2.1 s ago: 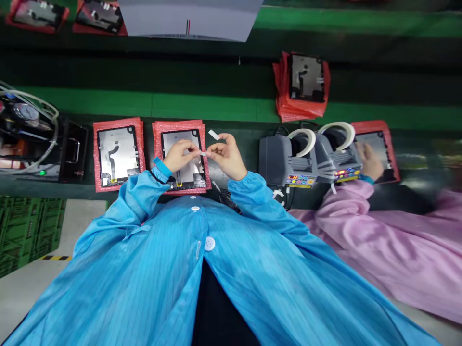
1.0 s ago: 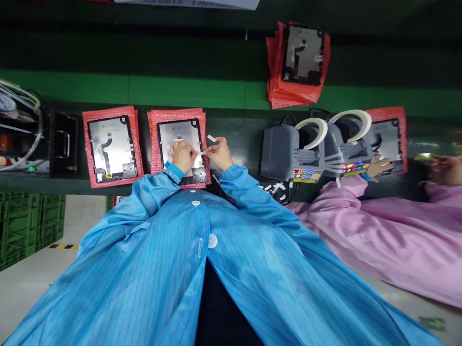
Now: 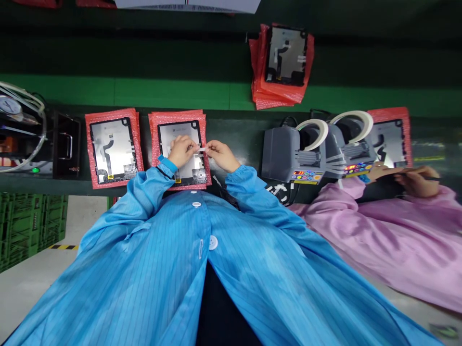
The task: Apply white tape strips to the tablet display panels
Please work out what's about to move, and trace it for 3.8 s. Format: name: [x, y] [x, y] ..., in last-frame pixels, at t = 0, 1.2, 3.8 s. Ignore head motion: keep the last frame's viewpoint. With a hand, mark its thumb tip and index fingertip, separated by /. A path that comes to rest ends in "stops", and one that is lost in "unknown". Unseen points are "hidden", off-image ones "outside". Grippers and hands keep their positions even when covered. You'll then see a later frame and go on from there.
right hand: [201, 150]/[205, 151] [196, 152]/[208, 154] [106, 129]/[112, 122]

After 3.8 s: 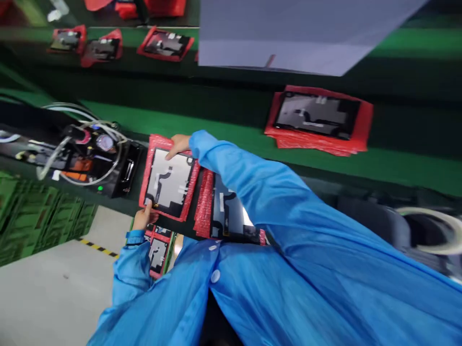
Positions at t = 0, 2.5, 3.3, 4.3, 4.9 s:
stack of display panels in red bubble wrap: [170, 180] [294, 96] [227, 105] stops
right hand: [162, 164]/[167, 154] [309, 97]/[318, 92] [336, 277]/[334, 281] [252, 204]/[255, 209] [244, 207]/[253, 213]

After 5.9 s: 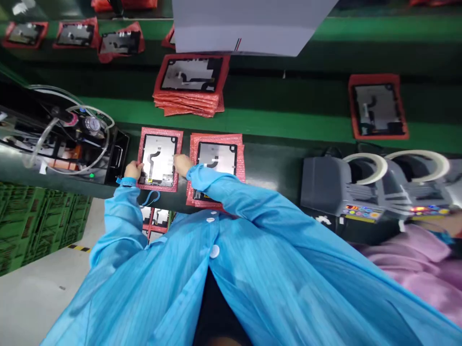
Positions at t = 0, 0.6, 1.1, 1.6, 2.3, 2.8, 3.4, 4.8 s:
white tape strip: hidden [336, 219] [343, 220] [352, 219] [250, 176] [235, 174] stops
white tape strip: hidden hidden [365, 226] [387, 231] [270, 162] [251, 162] [245, 165] [232, 169]
left hand: [142, 166]/[141, 167] [214, 161]/[211, 157] [232, 165]/[230, 164] [245, 171]/[244, 171] [244, 174]/[240, 176] [228, 173]/[226, 175] [227, 174]/[224, 177] [228, 168]/[225, 171]
right hand: [173, 165]/[167, 164] [344, 220]/[337, 222] [354, 226]/[356, 229] [352, 222]/[374, 232] [253, 176]/[267, 168] [237, 173]/[249, 165] [236, 176]/[244, 168] [234, 171]/[234, 173]

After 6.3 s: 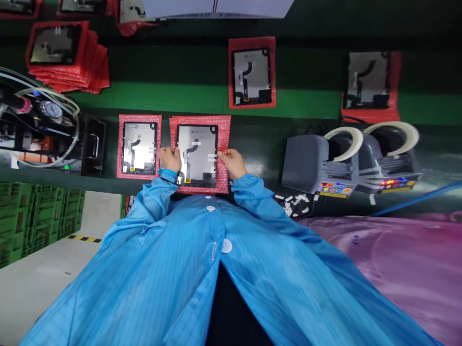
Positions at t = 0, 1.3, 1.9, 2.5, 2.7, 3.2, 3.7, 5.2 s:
display panel on red bubble wrap: [197, 155] [139, 145] stops
display panel on red bubble wrap: [252, 74] [223, 68] [209, 107] [199, 155] stops
white tape strip: hidden hidden hidden hidden [318, 192] [270, 169] [198, 145] [200, 142]
left hand: [175, 149]/[175, 154] [128, 145]/[124, 144] [181, 122]/[180, 125] [175, 167]/[174, 160] [176, 156]/[170, 154] [193, 152]/[198, 150] [194, 158]/[199, 151] [187, 137]/[186, 133]
right hand: [215, 152]/[221, 155] [229, 80]/[242, 78] [223, 123]/[224, 116] [261, 177]/[261, 181] [315, 193]/[308, 198] [275, 171]/[269, 176] [201, 145]/[199, 148] unknown

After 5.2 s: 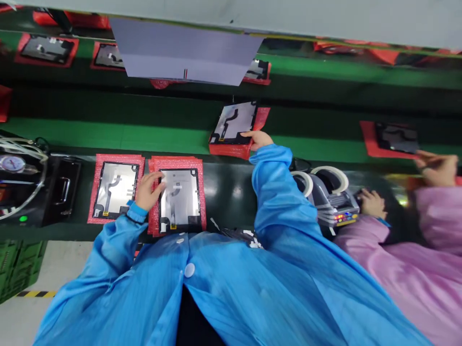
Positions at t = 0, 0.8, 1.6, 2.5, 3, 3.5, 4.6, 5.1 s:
white tape strip: hidden hidden [196, 191] [175, 181] hidden hidden [177, 183] [177, 183]
white tape strip: hidden hidden hidden hidden hidden hidden [215, 208] [199, 198]
white tape strip: hidden hidden hidden hidden hidden hidden [232, 197] [211, 187]
left hand: [165, 181]/[164, 175] [159, 198]/[153, 194] [173, 191]/[178, 183] [174, 192]/[179, 179] [175, 188]/[177, 177] [196, 198]/[211, 194] [216, 207]/[211, 206] [195, 198]/[192, 201]

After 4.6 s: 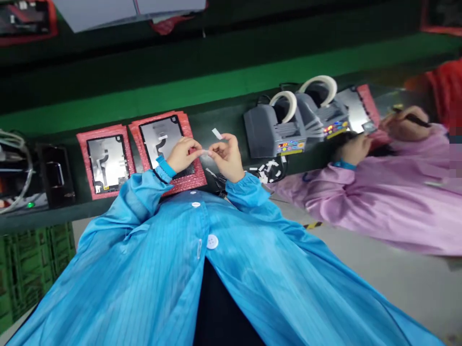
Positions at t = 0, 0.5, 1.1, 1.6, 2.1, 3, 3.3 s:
white tape strip: [204, 152] [188, 149] [186, 148] stops
white tape strip: [217, 133] [195, 132] [194, 133] [196, 135] [185, 143] stops
left hand: [204, 151]/[200, 152] [184, 150]/[182, 154] [181, 148]/[181, 152] [181, 149]/[177, 151] [179, 142]/[179, 146] [180, 145]/[178, 147] [163, 147]/[158, 142]
right hand: [205, 151]/[217, 138] [186, 149]/[198, 137] [186, 146]/[193, 135] [186, 147]/[198, 137] [184, 147]/[188, 144] [182, 145]/[190, 143] [184, 142]/[192, 144]

